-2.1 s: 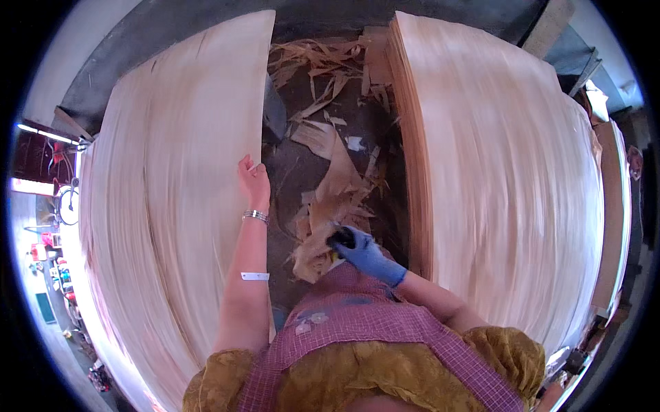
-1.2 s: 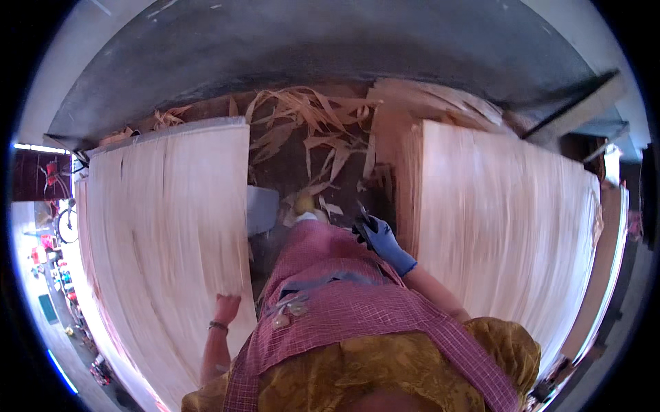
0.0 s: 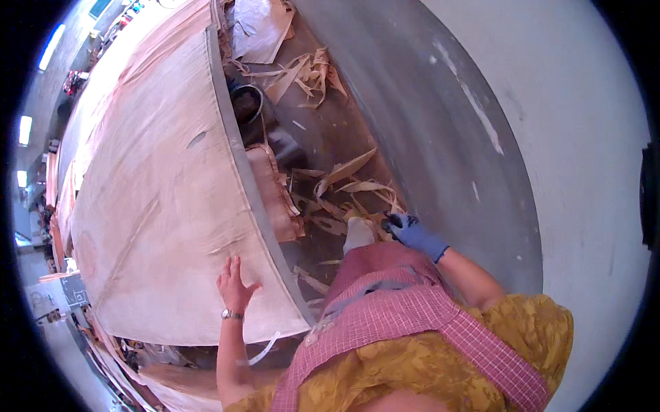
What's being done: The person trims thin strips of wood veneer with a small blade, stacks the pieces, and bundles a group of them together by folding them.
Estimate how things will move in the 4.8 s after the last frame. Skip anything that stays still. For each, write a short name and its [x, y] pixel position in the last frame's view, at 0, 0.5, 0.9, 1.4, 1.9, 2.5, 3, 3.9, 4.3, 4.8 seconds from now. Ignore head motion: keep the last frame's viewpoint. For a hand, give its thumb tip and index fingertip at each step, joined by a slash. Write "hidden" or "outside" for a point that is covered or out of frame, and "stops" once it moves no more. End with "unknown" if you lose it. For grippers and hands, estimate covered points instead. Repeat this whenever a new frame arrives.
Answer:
small dark utility knife: [392, 219] [336, 142] [300, 90] [280, 111] [290, 71] [187, 99] [174, 165] [192, 178] [180, 141] [189, 157]
long tapered veneer strip: [287, 80] [287, 80] [287, 80] [276, 87] [273, 73] [178, 118] [167, 166] [166, 182] [178, 166] [179, 177]
white paper tape strip: [263, 351] [247, 358] [216, 274] [198, 155] [203, 72] [234, 186] [258, 219] [277, 206] [279, 212] [258, 226]
left hand: [259, 286]/[237, 257] [246, 269]/[230, 250] [207, 91]/[191, 83] [203, 64]/[190, 75] [206, 71]/[194, 77] [170, 152]/[189, 126] [169, 191]/[182, 182] [175, 198]/[194, 195] [188, 188]/[195, 187] [189, 202]/[193, 212]
right hand: [387, 220]/[387, 215] [330, 147]/[335, 151] [296, 93]/[296, 98] [276, 112]/[282, 113] [282, 74]/[285, 76] [188, 109]/[181, 99] [180, 162]/[178, 162] [192, 168]/[187, 171] [185, 148]/[184, 148] [196, 162]/[199, 158]

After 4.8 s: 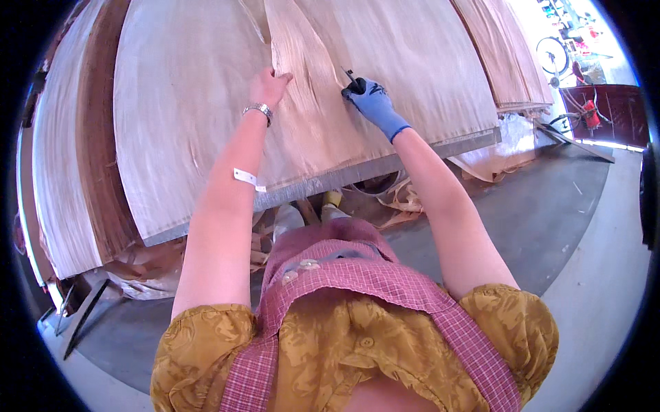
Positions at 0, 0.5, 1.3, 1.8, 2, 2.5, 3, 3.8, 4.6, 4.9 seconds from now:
small dark utility knife: [354, 81] [357, 95] [317, 63] [317, 135] [337, 197] [331, 67] [379, 194] [522, 157] [308, 106] [317, 128]
long tapered veneer strip: [311, 93] [326, 95] [326, 101] stops
white paper tape strip: [247, 178] [261, 181] [249, 143] [262, 139] [260, 140] [255, 146] [250, 146] [267, 152] [279, 126] [289, 140]
left hand: [289, 75]/[277, 77] [308, 83]/[294, 85] [310, 54]/[317, 38] [327, 79]/[323, 46] [328, 80]/[324, 44] [328, 81]/[324, 38] [323, 82]/[317, 37] [336, 80]/[320, 32] [315, 84]/[296, 38] [315, 86]/[294, 42]
right hand: [343, 93]/[351, 93] [348, 106]/[363, 100] [310, 72]/[323, 72] [316, 151]/[330, 142] [336, 215]/[346, 198] [334, 74]/[342, 71] [379, 196]/[386, 187] [524, 154]/[527, 150] [293, 130]/[287, 125] [318, 143]/[313, 136]

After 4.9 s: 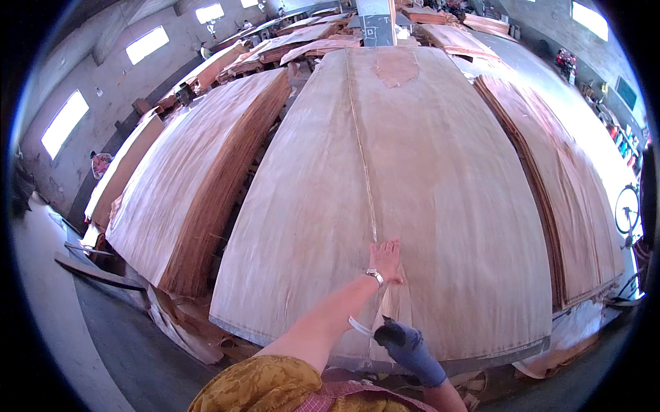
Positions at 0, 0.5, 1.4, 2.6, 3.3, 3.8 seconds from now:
small dark utility knife: [386, 328] [440, 258] [434, 272] [426, 335] [443, 336] [515, 330]
large pale veneer sheet: [384, 165] [384, 165] [384, 165] [384, 165] [384, 165] [418, 212]
white paper tape strip: [361, 328] [422, 267] [428, 288] [390, 346] [402, 349] [402, 349]
left hand: [401, 282]/[396, 238] [401, 275]/[389, 234] [399, 278]/[406, 265] [368, 342]/[355, 341] [374, 374]/[386, 343] [398, 371]/[412, 337]
right hand: [382, 339]/[380, 332] [431, 269]/[428, 273] [429, 285]/[433, 287] [412, 347]/[430, 347] [436, 339]/[444, 340] [512, 334]/[517, 337]

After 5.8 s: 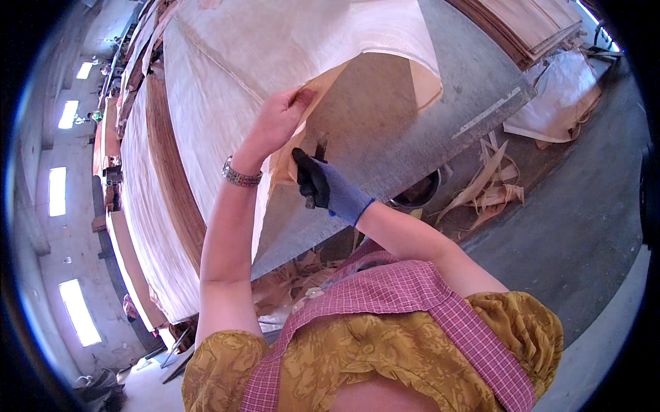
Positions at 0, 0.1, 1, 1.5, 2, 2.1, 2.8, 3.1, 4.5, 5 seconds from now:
small dark utility knife: [319, 157] [326, 162] [485, 240] [374, 222] [233, 195] [208, 196] [184, 156] [184, 109] [160, 33] [167, 13]
large pale veneer sheet: [253, 67] [254, 68] [234, 98] [357, 9] stops
small veneer offcut: [288, 160] [294, 157] [472, 220] [350, 205] [221, 188] [197, 198] [180, 157] [182, 106] [154, 40] [165, 17]
left hand: [310, 92]/[312, 96] [312, 91]/[315, 95] [332, 218]/[334, 184] [222, 275]/[223, 265] [201, 255]/[204, 248] [202, 255]/[205, 250] [182, 204]/[183, 201] [153, 140]/[156, 136] [152, 40]/[152, 35] [164, 18]/[166, 17]
right hand: [302, 151]/[302, 171] [309, 156]/[311, 173] [473, 241]/[472, 235] [457, 280]/[466, 277] [232, 198]/[231, 189] [205, 199]/[206, 193] [183, 161]/[186, 162] [182, 113]/[187, 107] [158, 38]/[160, 34] [165, 16]/[167, 14]

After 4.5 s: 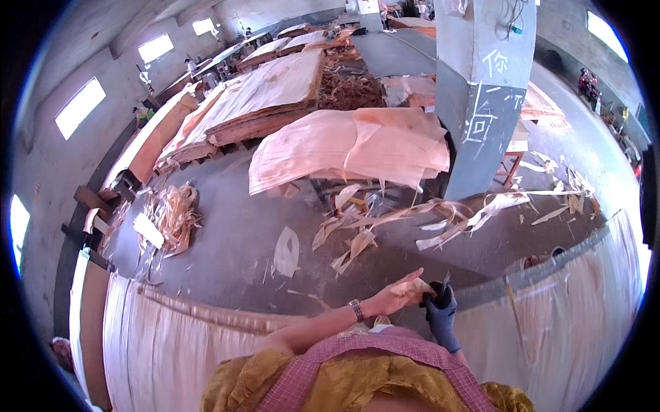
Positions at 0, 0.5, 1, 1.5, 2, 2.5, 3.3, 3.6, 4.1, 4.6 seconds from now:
small dark utility knife: [444, 287] [482, 217] [504, 322] [493, 331] [517, 308] [537, 286] [532, 288] [526, 288] [534, 291] [534, 305]
large pale veneer sheet: [552, 335] [552, 335] [552, 335] [552, 335] [571, 368] [596, 361] [554, 388] [568, 374] [569, 372] [552, 383]
small veneer offcut: [415, 288] [460, 210] [490, 194] hidden hidden hidden hidden hidden hidden hidden
left hand: [417, 298]/[427, 275] [460, 216]/[461, 215] [487, 195]/[489, 191] [578, 230]/[576, 231] [605, 246]/[601, 247] [600, 300]/[601, 303] [508, 345]/[507, 351] [536, 321]/[533, 333] [579, 294]/[592, 292] [568, 365]/[567, 362]
right hand: [428, 295]/[435, 284] [473, 219]/[476, 216] [507, 315]/[501, 329] [498, 327]/[492, 340] [543, 265]/[537, 272] [543, 283]/[539, 289] [537, 284]/[530, 293] [532, 286]/[525, 293] [537, 292]/[532, 307] [538, 301]/[533, 314]

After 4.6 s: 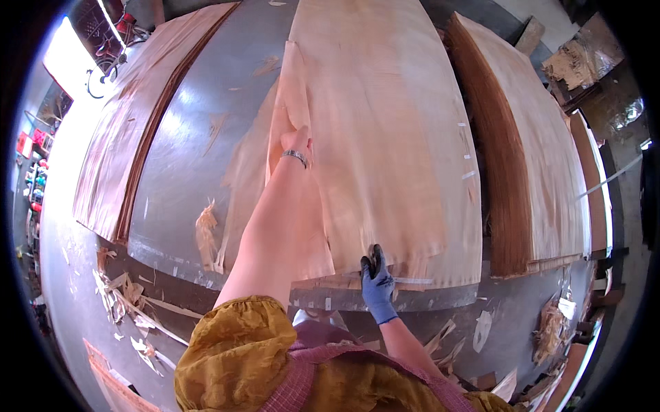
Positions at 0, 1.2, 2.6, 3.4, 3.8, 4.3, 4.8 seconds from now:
small dark utility knife: [373, 257] [475, 263] [518, 268] [595, 249] [599, 243] [591, 236] [580, 240]
large pale veneer sheet: [376, 129] [385, 117] [511, 173] [574, 187] [586, 192] [579, 181] [567, 178]
wide ragged veneer piece: [247, 180] [268, 157] [269, 133] stops
left hand: [306, 128]/[303, 133] [240, 152]/[237, 157] [437, 272]/[432, 270] [491, 234]/[487, 230] [534, 231]/[534, 235] [534, 234]/[533, 237] [527, 242]/[524, 243]
right hand: [364, 260]/[378, 246] [466, 259]/[463, 265] [519, 265]/[512, 268] [594, 248]/[590, 249] [597, 243]/[595, 245] [591, 235]/[588, 238] [578, 238]/[575, 239]

